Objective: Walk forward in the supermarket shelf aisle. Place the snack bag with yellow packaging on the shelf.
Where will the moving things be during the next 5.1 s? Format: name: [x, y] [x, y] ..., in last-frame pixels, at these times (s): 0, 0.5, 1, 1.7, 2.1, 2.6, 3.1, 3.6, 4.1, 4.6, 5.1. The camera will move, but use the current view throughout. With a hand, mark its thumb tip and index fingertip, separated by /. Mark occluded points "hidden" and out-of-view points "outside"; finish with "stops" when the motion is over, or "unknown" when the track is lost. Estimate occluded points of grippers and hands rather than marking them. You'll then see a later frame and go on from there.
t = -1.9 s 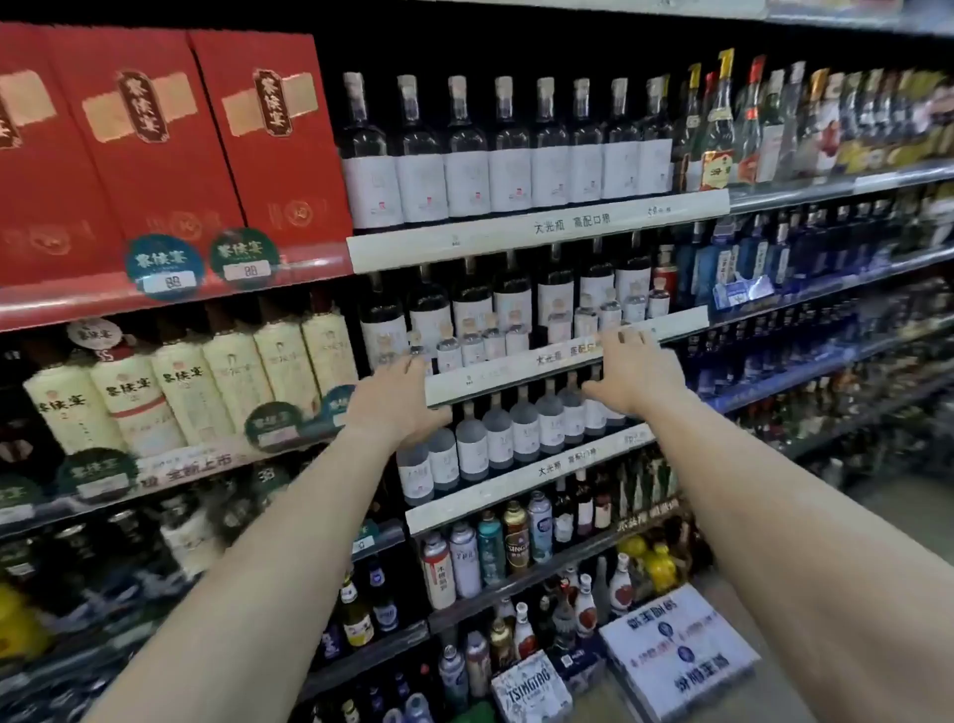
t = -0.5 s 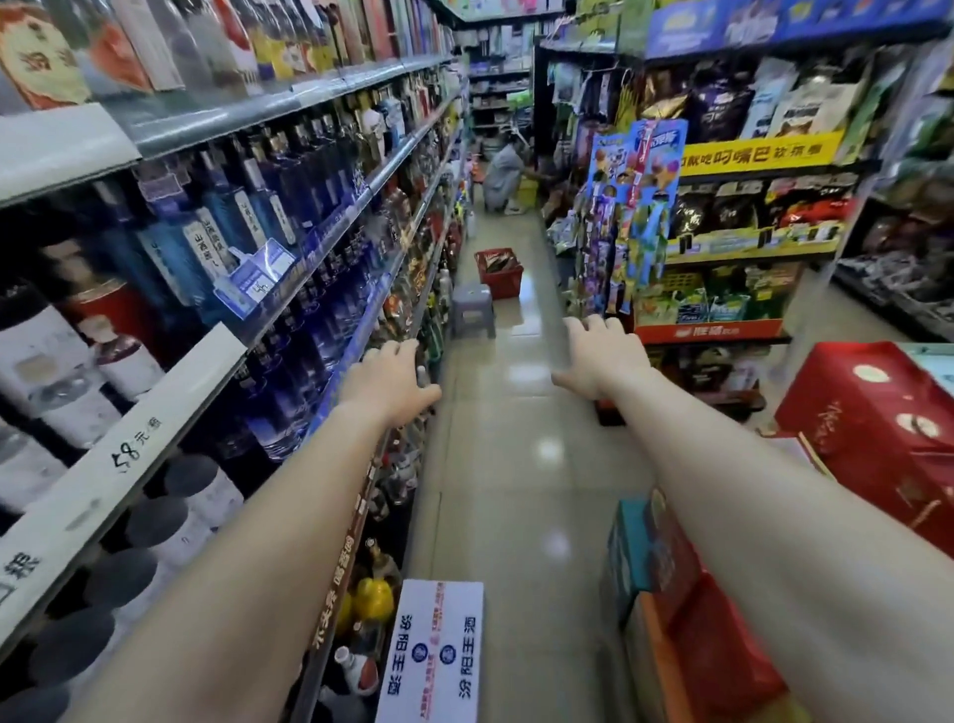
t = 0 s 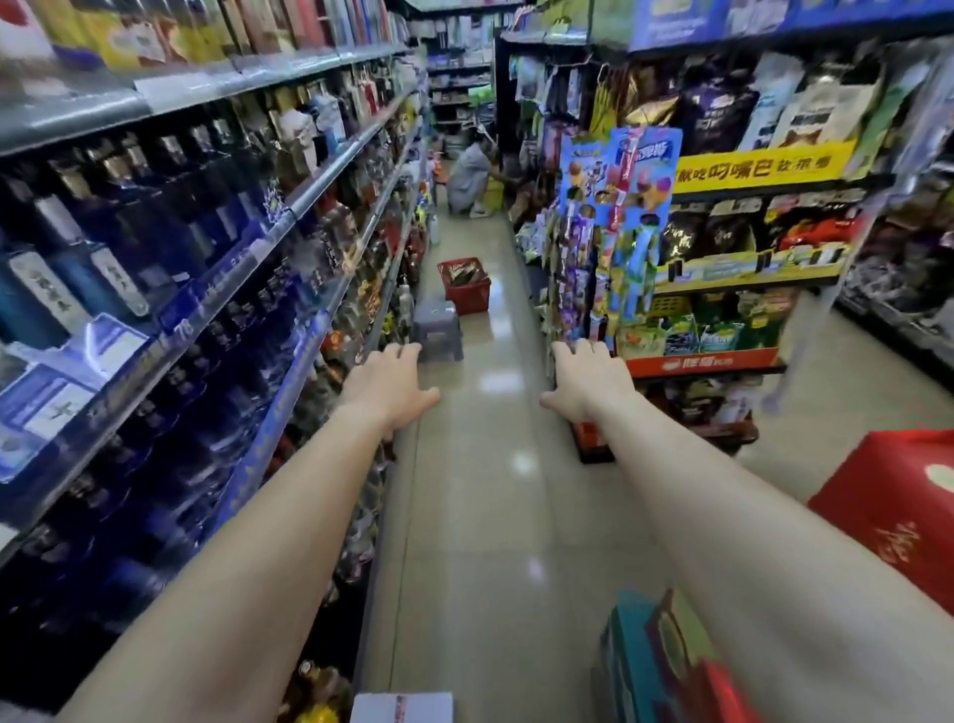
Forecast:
left hand: [439, 387]/[415, 342] [435, 279]/[420, 258] [421, 223]/[412, 212] [439, 183]/[433, 178] [448, 168]/[444, 166] [488, 170]/[488, 167] [531, 183]/[538, 182] [532, 206]/[543, 210] [551, 281]/[560, 283] [540, 288]/[552, 287] [559, 306]/[573, 304]
right hand: [540, 395]/[560, 353] [497, 283]/[510, 260] [466, 223]/[478, 208] [472, 187]/[480, 180] [479, 169]/[489, 161] [510, 175]/[520, 173] [538, 189]/[554, 190] [533, 204]/[548, 209] [549, 290]/[562, 293] [537, 299]/[548, 303] [555, 324]/[566, 331]

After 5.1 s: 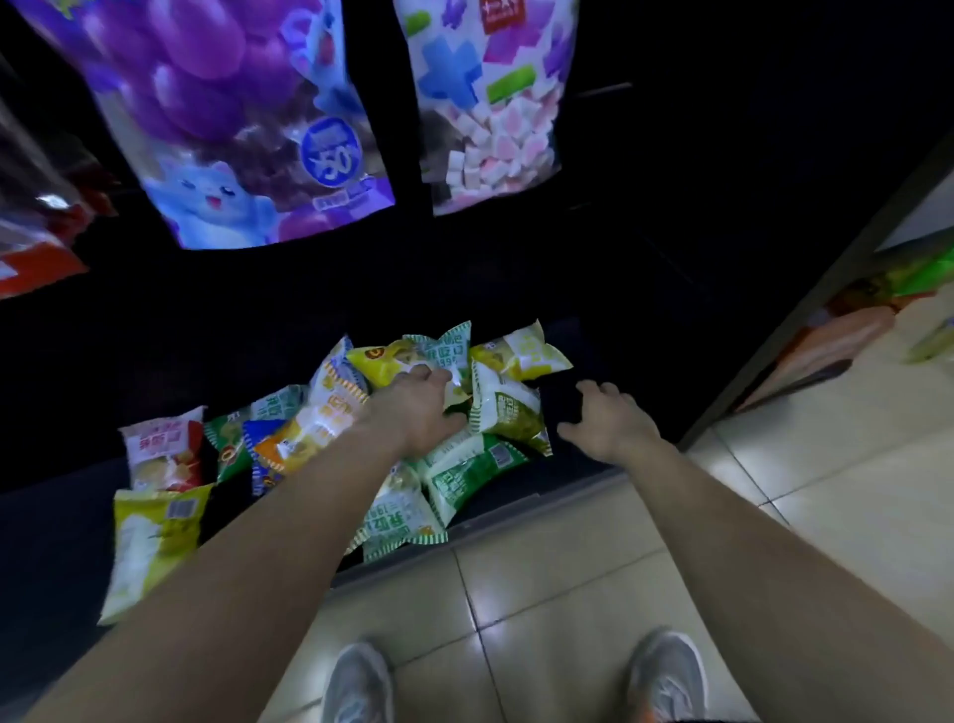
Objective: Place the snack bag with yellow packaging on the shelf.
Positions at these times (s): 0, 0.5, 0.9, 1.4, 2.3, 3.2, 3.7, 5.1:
yellow and white snack bag: [520, 355] [517, 350] [530, 332] [558, 329] [563, 290] stops
olive and white snack bag: [508, 408] [508, 408] [508, 408] [508, 408] [508, 408] [513, 387] [528, 371] [584, 322]
left hand: [464, 411]/[447, 361] [493, 355]/[483, 324] [512, 355]/[498, 321] [537, 331]/[538, 289] [522, 318]/[509, 281] [496, 392]/[503, 361] [515, 375]/[505, 319] [579, 325]/[558, 307]
right hand: [556, 426]/[582, 386] [533, 354]/[565, 344] [550, 336]/[556, 322] [587, 320]/[586, 298] [565, 341]/[585, 306] [510, 419]/[532, 366] [539, 375]/[541, 357] [577, 372]/[600, 327]

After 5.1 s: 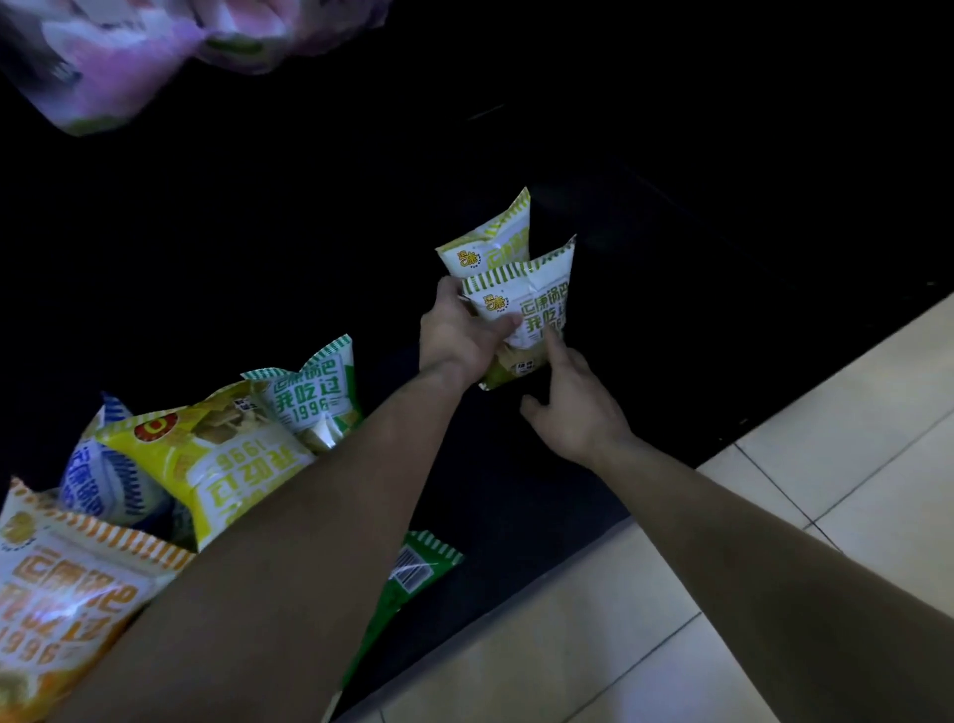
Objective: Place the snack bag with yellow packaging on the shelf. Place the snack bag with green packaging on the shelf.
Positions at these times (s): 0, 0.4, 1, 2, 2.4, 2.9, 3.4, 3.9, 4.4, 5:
bright yellow snack bag: [216, 455] [216, 455] [210, 483] [242, 465] [296, 446] [565, 370] [568, 362] stops
green and white snack bag: [408, 578] [408, 578] [408, 578] [408, 578] [408, 578] [408, 578] [408, 578] [408, 578] [381, 546] [422, 494]
left hand: [515, 319]/[478, 293] [461, 350]/[419, 307] [138, 500]/[76, 430] [191, 452]/[159, 427] [254, 437]/[222, 410] [540, 376]/[533, 351] [513, 391]/[493, 321] [175, 589]/[171, 516] [223, 594]/[217, 504] [389, 620]/[363, 496]
right hand: [522, 397]/[549, 317] [520, 404]/[544, 323] [275, 501]/[301, 426] [231, 505]/[302, 400] [394, 479]/[430, 390] [593, 480]/[609, 437] [548, 492]/[568, 447] [292, 631]/[385, 502] [323, 636]/[387, 491] [446, 582]/[413, 475]

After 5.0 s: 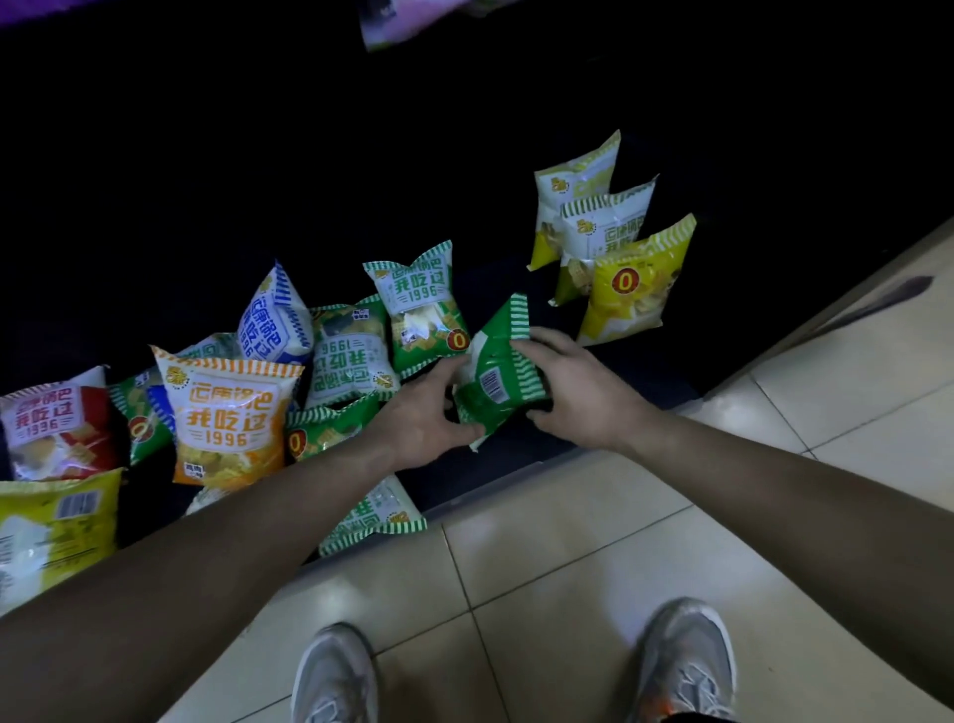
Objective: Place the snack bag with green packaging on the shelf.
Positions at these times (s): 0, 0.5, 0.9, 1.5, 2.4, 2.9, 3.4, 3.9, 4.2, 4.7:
green and white snack bag: [499, 373] [453, 380] [451, 388] [574, 380] [667, 336] [676, 330] stops
green and white snack bag: [419, 306] [419, 306] [419, 306] [419, 306] [419, 306] [419, 306] [419, 306] [425, 293] [455, 289] [488, 243]
left hand: [490, 431]/[471, 353] [415, 382]/[424, 363] [379, 352]/[390, 348] [447, 347]/[456, 343] [571, 365]/[563, 342] [509, 358]/[501, 317] [401, 324]/[378, 286] [388, 313]/[364, 280] [442, 285]/[411, 239] [474, 254]/[451, 231]
right hand: [530, 415]/[512, 341] [465, 384]/[457, 339] [427, 350]/[430, 320] [581, 398]/[552, 322] [688, 366]/[704, 317] [608, 343]/[618, 296] [477, 348]/[487, 304] [404, 322]/[454, 279] [441, 333]/[482, 264] [498, 335]/[536, 287]

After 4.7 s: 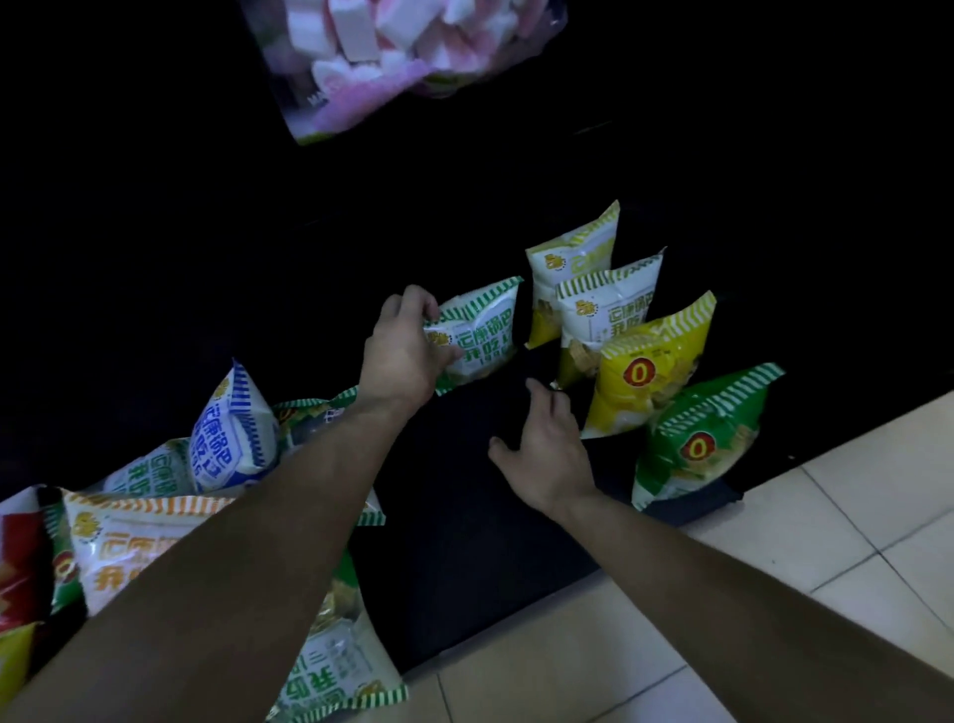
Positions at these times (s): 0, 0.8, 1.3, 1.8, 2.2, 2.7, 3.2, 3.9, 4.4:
green and white snack bag: [474, 334] [477, 320] [460, 312] stops
orange and white snack bag: [137, 544] [137, 544] [137, 544] [137, 544] [129, 588] [155, 498] [492, 411] [480, 377] [497, 359]
left hand: [459, 345]/[431, 321] [449, 308]/[435, 287] [373, 352]/[343, 310] outside outside [0, 626]/outside [361, 473]/[343, 421] [463, 421]/[460, 374] [481, 419]/[480, 369]
right hand: [491, 436]/[534, 376] [516, 478]/[533, 431] [462, 466]/[486, 410] [146, 611]/[205, 486] [98, 627]/[180, 486] [142, 562]/[192, 409] [494, 445]/[493, 348] [514, 388]/[473, 304] [524, 414]/[523, 355]

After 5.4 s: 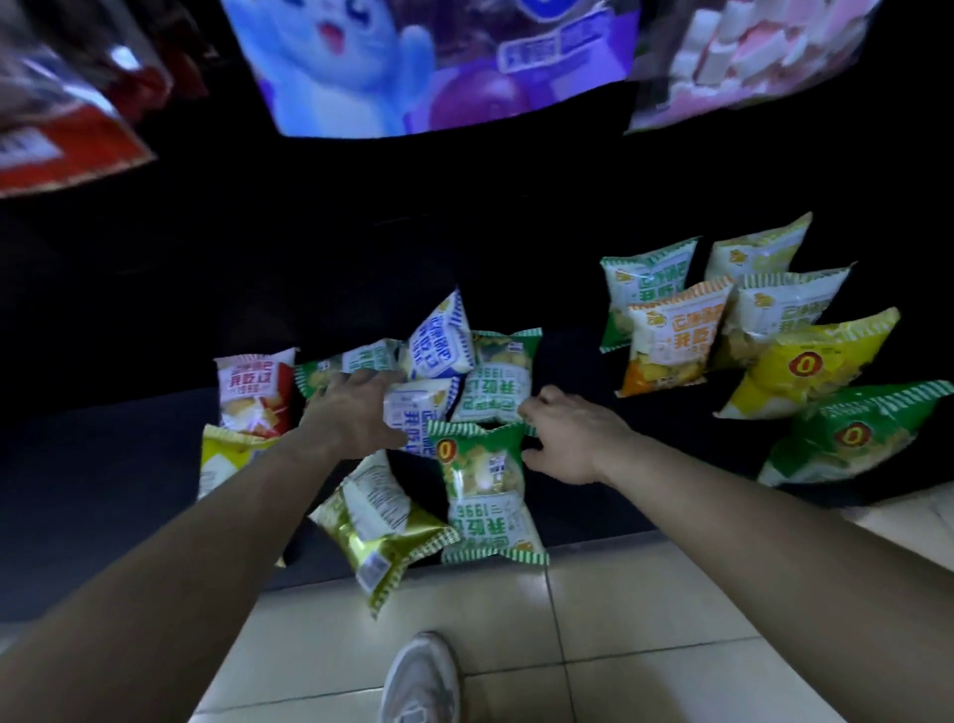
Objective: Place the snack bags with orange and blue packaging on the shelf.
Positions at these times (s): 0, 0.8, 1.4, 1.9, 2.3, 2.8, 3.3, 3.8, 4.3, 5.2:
blue and white snack bag: [413, 413] [373, 391] [484, 360] [664, 386] [705, 391] stops
olive and white snack bag: [382, 526] [382, 526] [382, 526] [382, 526] [382, 526] [382, 526] [382, 526] [400, 530] [384, 504] [516, 459]
left hand: [406, 439]/[398, 373] [375, 414]/[350, 370] [487, 363]/[446, 335] [682, 397]/[632, 369] [704, 411]/[677, 386] [603, 414]/[584, 385] [483, 449]/[466, 402] [361, 568]/[401, 485] [369, 544]/[369, 465] [501, 496]/[514, 411]
right hand: [517, 453]/[520, 408] [468, 476]/[479, 414] [551, 397]/[559, 353] [727, 454]/[738, 412] [702, 467]/[736, 389] [679, 455]/[731, 389] [626, 439]/[634, 404] [482, 517]/[492, 491] [484, 503]/[487, 465] [552, 443]/[546, 431]

